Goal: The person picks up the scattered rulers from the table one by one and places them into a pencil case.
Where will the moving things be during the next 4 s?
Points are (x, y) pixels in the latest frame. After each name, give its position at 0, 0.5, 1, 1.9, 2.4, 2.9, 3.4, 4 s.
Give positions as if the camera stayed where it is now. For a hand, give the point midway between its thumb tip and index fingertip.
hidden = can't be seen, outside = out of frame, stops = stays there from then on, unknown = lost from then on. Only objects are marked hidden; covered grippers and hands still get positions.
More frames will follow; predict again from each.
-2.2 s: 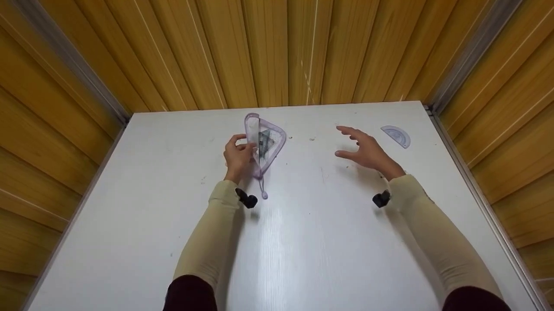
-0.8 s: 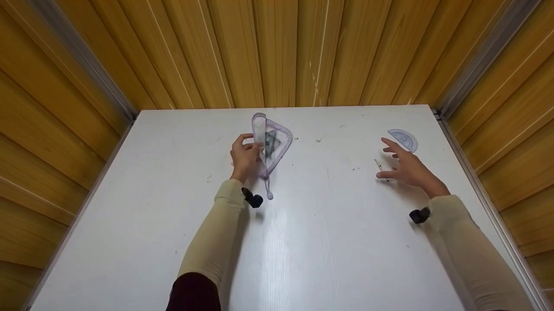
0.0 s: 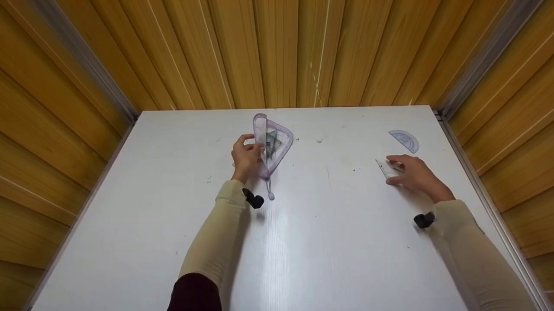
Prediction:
clear triangle ruler: (387, 169) (387, 169) (387, 166) (389, 168) (389, 170) (388, 166) (388, 161) (381, 149)
right hand: (392, 172) (391, 172) (389, 169) (393, 168) (394, 165) (394, 159) (393, 153) (390, 141)

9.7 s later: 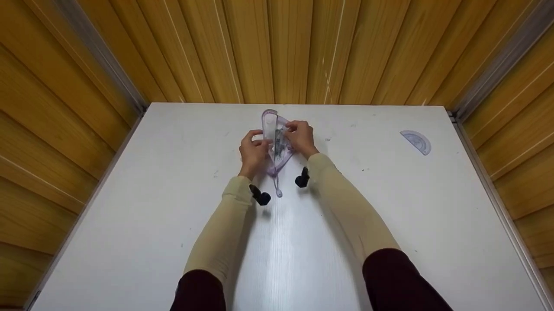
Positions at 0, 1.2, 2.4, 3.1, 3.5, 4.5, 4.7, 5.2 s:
right hand: (290, 132) (291, 134) (289, 125) (296, 117) (307, 113) unknown

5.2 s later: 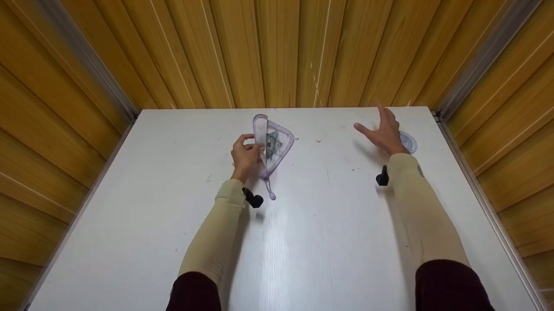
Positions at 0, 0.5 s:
right hand: (371, 116) (388, 120)

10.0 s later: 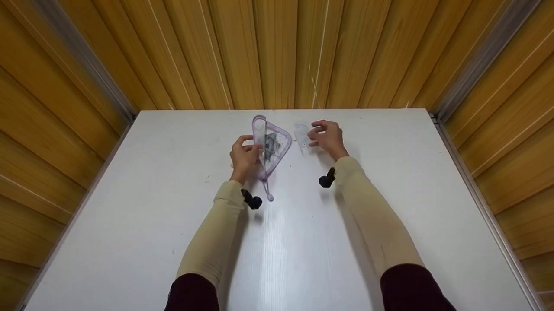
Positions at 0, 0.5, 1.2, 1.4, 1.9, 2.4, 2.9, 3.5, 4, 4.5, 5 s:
translucent purple protractor: (303, 138) (292, 139) (279, 139) (276, 139) (272, 140) (271, 142) stops
right hand: (314, 132) (304, 134) (290, 135) (286, 136) (283, 139) (282, 141) (282, 141) (283, 142) (282, 144) (283, 139) (293, 133)

